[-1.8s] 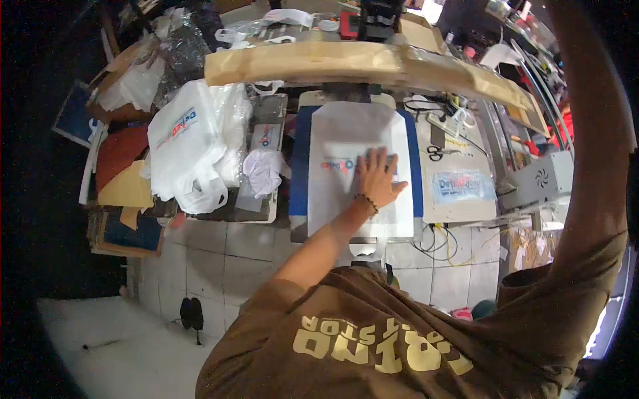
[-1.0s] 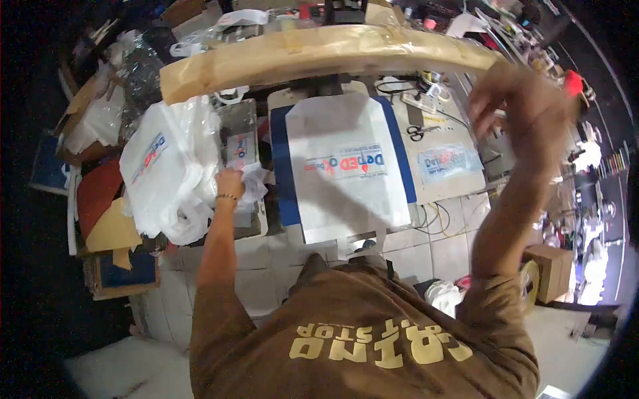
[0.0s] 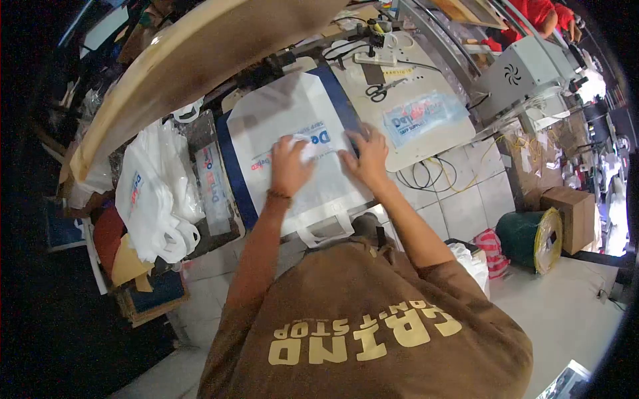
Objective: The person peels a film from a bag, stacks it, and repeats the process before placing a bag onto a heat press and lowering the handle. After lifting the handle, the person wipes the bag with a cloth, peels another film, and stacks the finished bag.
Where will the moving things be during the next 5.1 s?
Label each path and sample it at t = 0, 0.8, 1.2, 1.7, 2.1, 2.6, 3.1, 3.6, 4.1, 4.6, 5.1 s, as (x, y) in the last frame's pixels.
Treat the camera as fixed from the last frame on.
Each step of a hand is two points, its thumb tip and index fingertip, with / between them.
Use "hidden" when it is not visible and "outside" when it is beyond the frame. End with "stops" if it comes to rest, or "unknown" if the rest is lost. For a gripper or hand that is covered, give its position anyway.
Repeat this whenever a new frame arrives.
white wiping cloth: (304, 149) (309, 156) (323, 155) (306, 159) (334, 131) (249, 161) (317, 155) (321, 157) (305, 159) (301, 157) (261, 165)
left hand: (302, 153)/(303, 139) (313, 161)/(312, 150) (323, 159)/(321, 150) (316, 155)/(311, 146) (322, 130)/(322, 121) (262, 158)/(258, 153) (320, 161)/(324, 152) (321, 164)/(325, 154) (309, 165)/(309, 152) (306, 159)/(305, 149) (265, 164)/(260, 156)
right hand: (338, 153)/(348, 126) (339, 149)/(334, 133) (338, 150)/(334, 134) (340, 151)/(333, 134) (340, 153)/(343, 125) (338, 152)/(332, 136) (337, 156)/(335, 136) (338, 158)/(334, 135) stops

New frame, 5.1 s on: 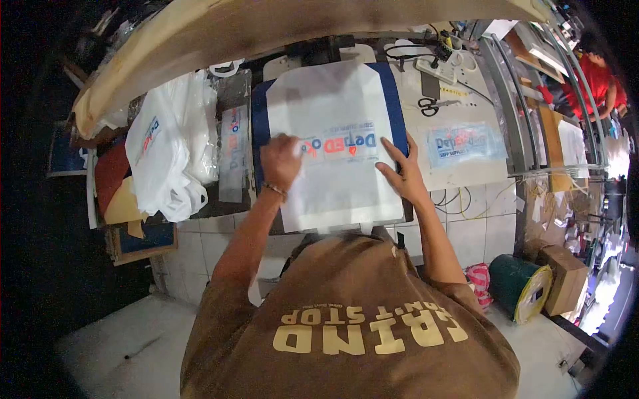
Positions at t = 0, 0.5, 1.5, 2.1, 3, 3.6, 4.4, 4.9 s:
white printed tote bag: (332, 147) (332, 147) (332, 147) (332, 147) (332, 147) (332, 147) (409, 206) (458, 360)
white wiping cloth: (297, 150) (254, 138) (235, 158) stops
clear transfer film: (332, 145) (332, 145) (333, 144) (342, 136) (242, 95) (205, 236) hidden hidden
left hand: (299, 148)/(296, 139) (250, 124)/(245, 121) (372, 159)/(369, 153) (349, 121)/(344, 120) (261, 89)/(262, 92) (195, 235)/(198, 233) (292, 250)/(293, 242) (295, 244)/(297, 237)
right hand: (378, 164)/(385, 138) (379, 164)/(386, 138) (378, 163)/(390, 137) (378, 164)/(389, 137) (378, 163)/(389, 137) (384, 199)/(406, 185) (418, 265)/(432, 257) (434, 352)/(433, 352)

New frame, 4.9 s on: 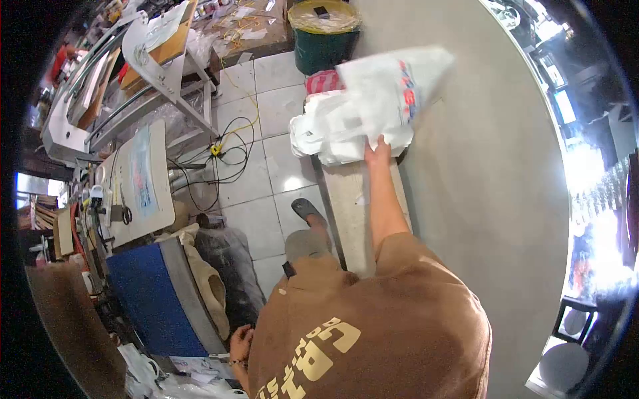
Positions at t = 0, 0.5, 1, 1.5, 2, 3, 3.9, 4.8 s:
white printed tote bag: (389, 92) (362, 121) (363, 120) (357, 116) (351, 106) (312, 105) stops
white printed tote bag: outside outside outside outside outside outside outside (156, 316)
left hand: (250, 328)/(248, 324) (253, 328)/(254, 324) (259, 314)/(260, 312) (264, 308)/(265, 310) (262, 301)/(265, 301) (258, 302)/(265, 305) outside (186, 348)/(179, 355)
right hand: (378, 132)/(382, 131) (342, 146)/(344, 152) (342, 151)/(354, 153) (346, 151)/(357, 153) (329, 152)/(327, 143) (326, 143)/(322, 119) (177, 310)/(168, 312) (157, 290)/(148, 278)

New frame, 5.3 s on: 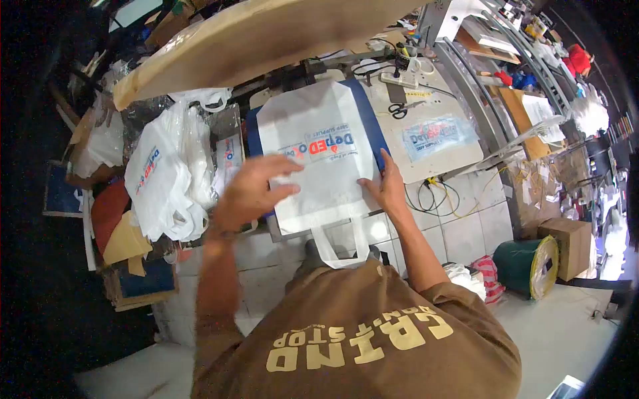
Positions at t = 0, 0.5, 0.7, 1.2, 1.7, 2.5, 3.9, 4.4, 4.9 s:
white printed tote bag: (316, 157) (337, 154) (347, 156) hidden hidden hidden hidden hidden hidden
heat press upper platen with handle: (260, 42) (257, 34) (261, 65) (357, 147) (349, 144) (341, 156) (332, 153) (333, 152) (328, 158)
right hand: (363, 181)/(383, 148) (379, 197)/(392, 175) (383, 195)/(393, 178) (349, 254)/(350, 229) (329, 245)/(324, 236) (344, 256)/(353, 246) (338, 260)/(344, 245) (340, 258)/(344, 245) (333, 266)/(335, 239)

